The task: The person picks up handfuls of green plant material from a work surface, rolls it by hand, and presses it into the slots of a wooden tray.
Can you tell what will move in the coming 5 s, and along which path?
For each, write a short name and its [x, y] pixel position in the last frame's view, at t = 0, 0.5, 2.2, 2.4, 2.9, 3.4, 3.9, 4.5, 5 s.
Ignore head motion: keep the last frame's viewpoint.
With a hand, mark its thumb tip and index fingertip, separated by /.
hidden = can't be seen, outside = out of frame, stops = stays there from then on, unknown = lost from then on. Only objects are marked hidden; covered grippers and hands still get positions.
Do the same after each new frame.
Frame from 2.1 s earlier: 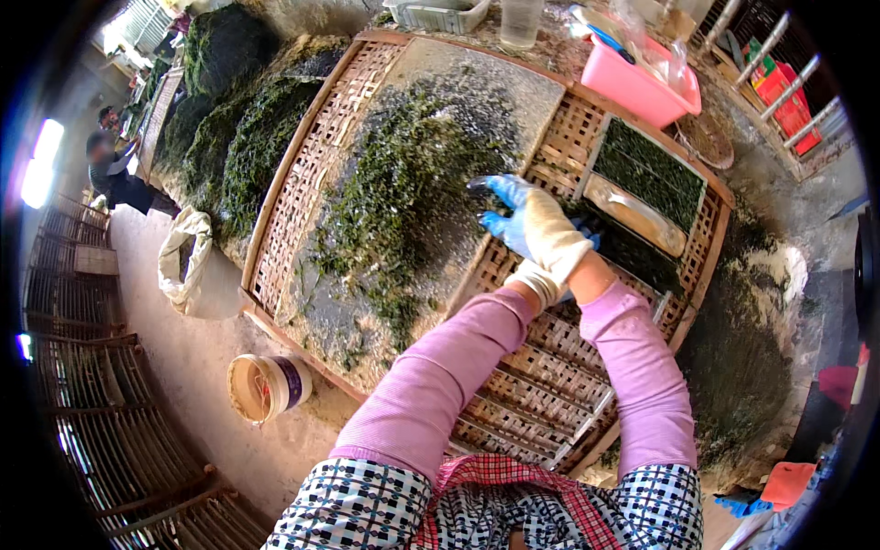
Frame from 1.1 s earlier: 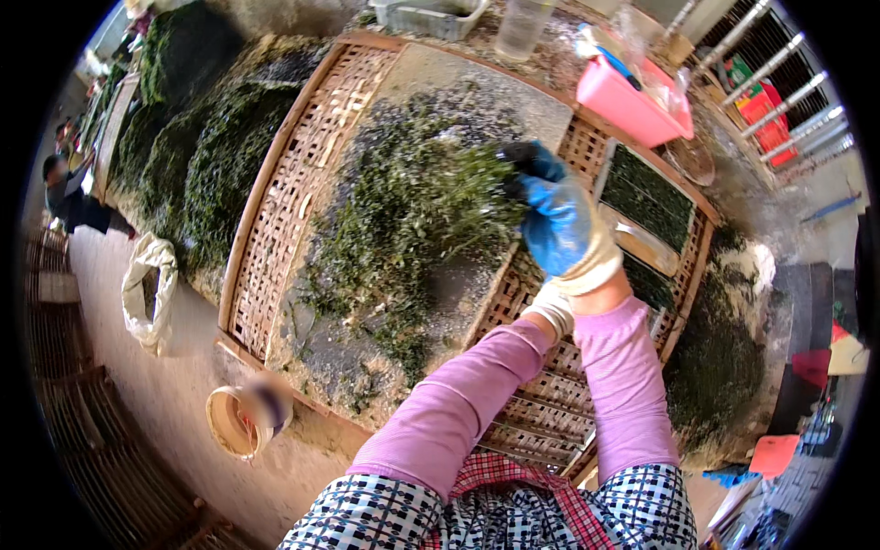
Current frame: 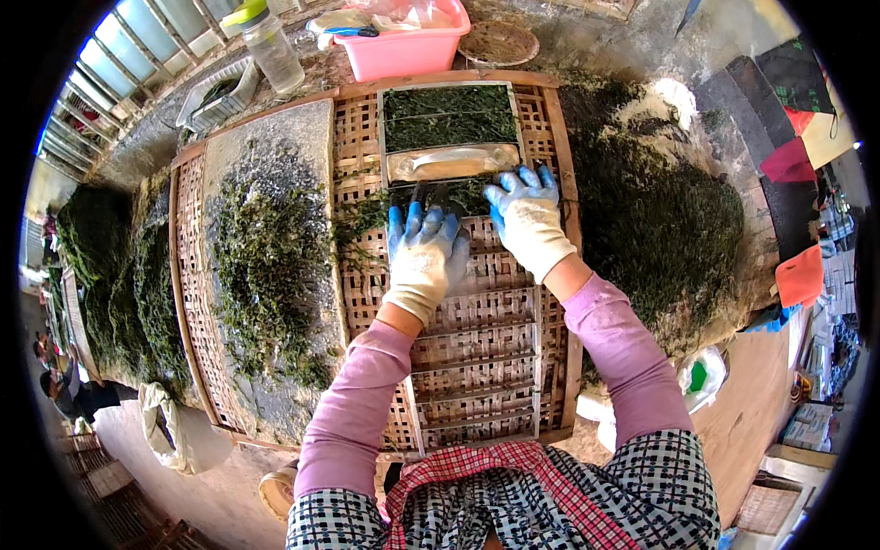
wooden press block with handle: [452, 162] [452, 162] [452, 162] [452, 162] [452, 162] [452, 162] [452, 162] [437, 163] [428, 203]
left hand: [454, 235]/[444, 212] [398, 210]/[399, 204] [461, 227]/[430, 207] [453, 230]/[437, 212] [459, 242]/[443, 224] [459, 219]/[436, 215] [363, 199]/[376, 216] [425, 236]/[411, 217] [417, 234]/[371, 210]
right hand: [510, 207]/[501, 192] [493, 221]/[485, 191] [489, 192]/[475, 172] [381, 214]/[366, 182] [397, 205]/[387, 192] [497, 184]/[487, 172] [461, 218]/[436, 185] [446, 158]/[445, 136] [454, 198]/[460, 177]

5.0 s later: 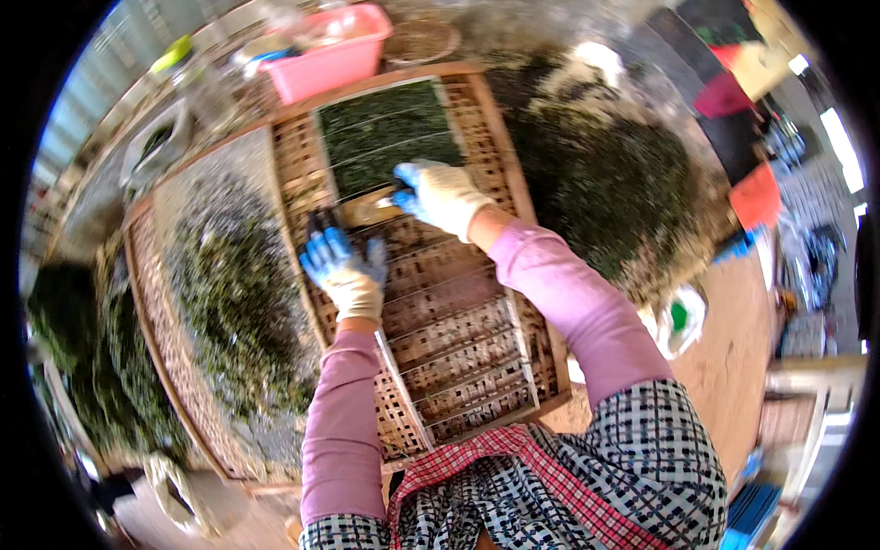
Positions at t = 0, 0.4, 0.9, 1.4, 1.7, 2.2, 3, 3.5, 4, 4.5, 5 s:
wooden press block with handle: [382, 205] [412, 195] stops
bundle of long dark green seaweed: hidden hidden [596, 199] [602, 195] [688, 142] [681, 175] [662, 200] [686, 206] [751, 185] [685, 274] [637, 321]
left hand: [377, 239]/[328, 224] [371, 233]/[325, 222] [340, 243]/[305, 236] [362, 230]/[333, 211] [348, 239]/[315, 225] [402, 206]/[371, 186] [681, 241]/[652, 227] [699, 157]/[690, 155] [787, 140]/[772, 144] [707, 244]/[694, 246] [662, 315]/[640, 334]
right hand: [406, 195]/[408, 175] [573, 267]/[583, 246] [592, 213]/[614, 193] [633, 185]/[632, 176] [728, 124]/[706, 108] [686, 137]/[679, 102] [702, 179]/[662, 147] [651, 219]/[644, 204] [643, 218]/[649, 186] [645, 221]/[639, 209] [646, 322]/[605, 329]

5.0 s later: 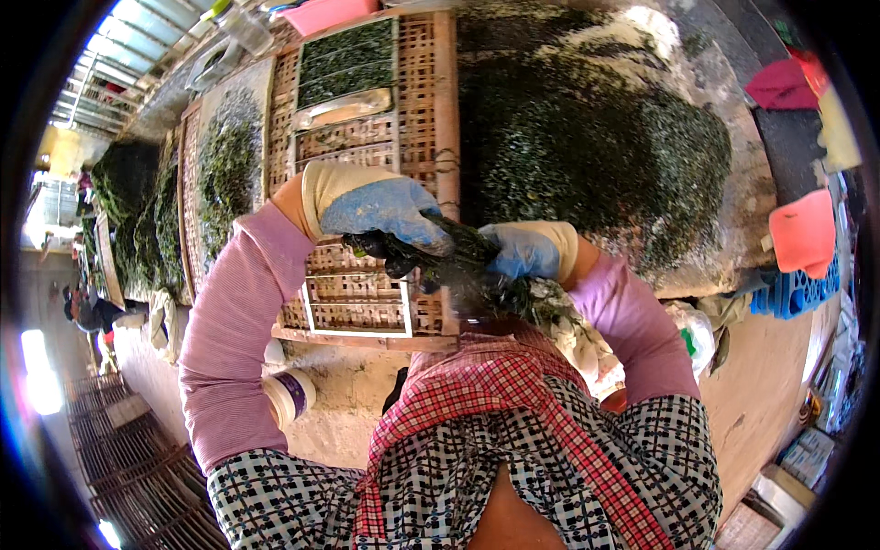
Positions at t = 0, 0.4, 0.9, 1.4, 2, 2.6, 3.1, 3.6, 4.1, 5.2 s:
bundle of long dark green seaweed: [461, 257] [359, 174] [326, 147] [354, 142] [360, 142] [345, 141] [353, 140] [372, 135] [363, 134] [356, 138]
small tuft of green seaweed: hidden hidden hidden hidden hidden hidden hidden hidden [225, 146] [362, 138]
left hand: [449, 244]/[434, 264] [301, 185]/[324, 187] [254, 154]/[254, 140] [339, 173]/[331, 149] [330, 176]/[334, 155] [321, 174]/[315, 158] [334, 169]/[326, 153] [343, 168]/[353, 156] [338, 163]/[333, 145] [342, 162]/[341, 151]
right hand: [478, 265]/[445, 260] [411, 170]/[410, 162] [366, 140]/[381, 125] [411, 132]/[437, 123] [406, 163]/[400, 145] [373, 155]/[366, 139] [470, 102]/[471, 89] [246, 156]/[237, 140] [230, 137]/[223, 127] [394, 155]/[390, 136]

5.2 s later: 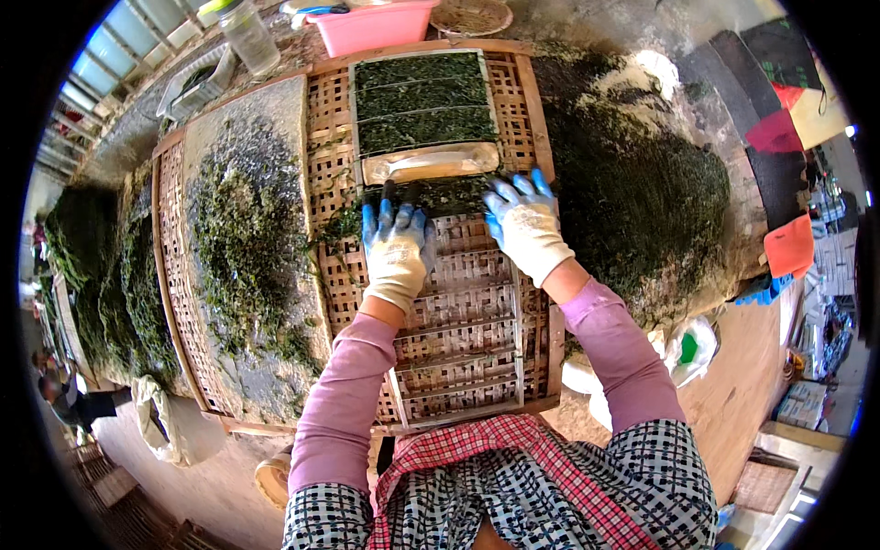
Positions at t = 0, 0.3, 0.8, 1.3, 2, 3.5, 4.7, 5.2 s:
bundle of long dark green seaweed: [443, 197] [441, 198] [421, 203] [434, 196] [449, 196] [401, 204] [439, 165] [439, 165]
left hand: [431, 227]/[421, 211] [411, 226]/[402, 212] [502, 241]/[487, 208] [471, 225]/[453, 202] [446, 239]/[433, 225] [398, 230]/[365, 207] [405, 228]/[362, 206] [373, 227]/[334, 212]
right hand: [492, 219]/[484, 196] [497, 220]/[487, 192] [492, 192]/[491, 179] [485, 195]/[467, 176] [368, 238]/[361, 207] [431, 216]/[413, 198] [554, 264]/[558, 244] [598, 239]/[633, 214]

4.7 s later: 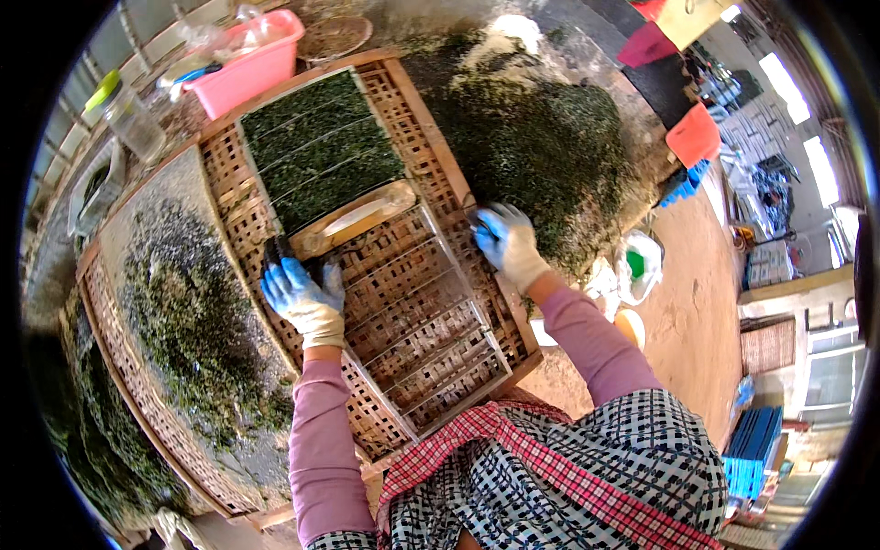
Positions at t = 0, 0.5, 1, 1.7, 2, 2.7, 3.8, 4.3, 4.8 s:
bundle of long dark green seaweed: hidden [507, 163] [499, 160] [613, 34] [564, 99] [560, 135] [668, 65] outside [605, 162]
left hand: [327, 260]/[280, 256] [298, 272]/[257, 272] [287, 282]/[255, 272] [307, 264]/[273, 254] [315, 247]/[277, 239] [556, 203]/[584, 166] [728, 18]/[716, 19] unknown
right hand: [475, 236]/[471, 218] [505, 200]/[529, 164] [516, 158]/[518, 147] [605, 15]/outside [570, 26]/[551, 21] [586, 74]/[557, 64] [556, 122]/[534, 104] [546, 190]/[535, 175] [587, 241]/[564, 217]

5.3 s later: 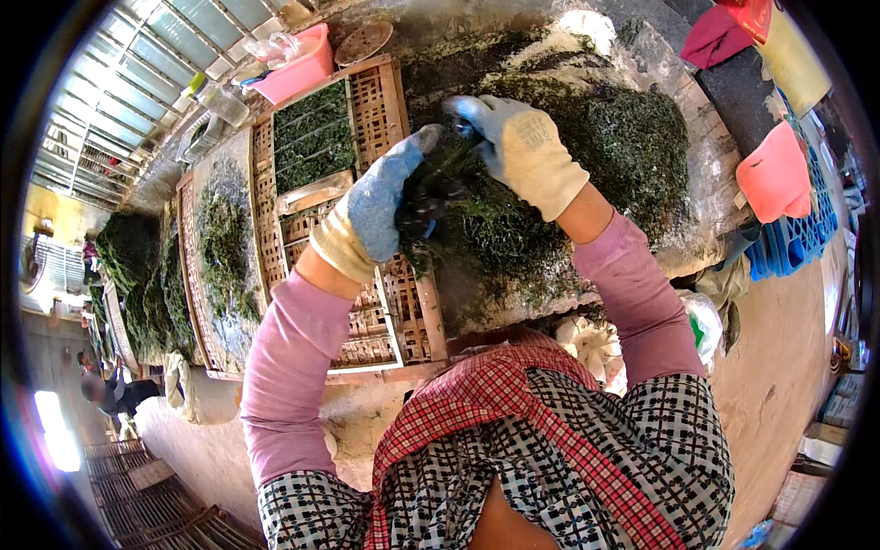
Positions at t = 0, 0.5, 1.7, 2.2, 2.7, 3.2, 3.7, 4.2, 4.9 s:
bundle of long dark green seaweed: [440, 179] [416, 199] [363, 212] [365, 222] [321, 226] [326, 219] [311, 225] [355, 214] [334, 217]
left hand: [417, 143]/[447, 147] [397, 161]/[426, 156] [321, 224]/[317, 212] [326, 231]/[327, 231] [281, 232]/[283, 230] [317, 250]/[311, 230] [324, 251]/[311, 232] [326, 241]/[335, 227] [322, 240]/[330, 225]
right hand: [481, 135]/[459, 109] [520, 249]/[522, 238] [425, 185]/[429, 173] [407, 196]/[416, 189] [355, 212]/[361, 208] [351, 212]/[353, 208] [311, 225]/[308, 221] [242, 247]/[229, 221] [218, 241]/[207, 233]

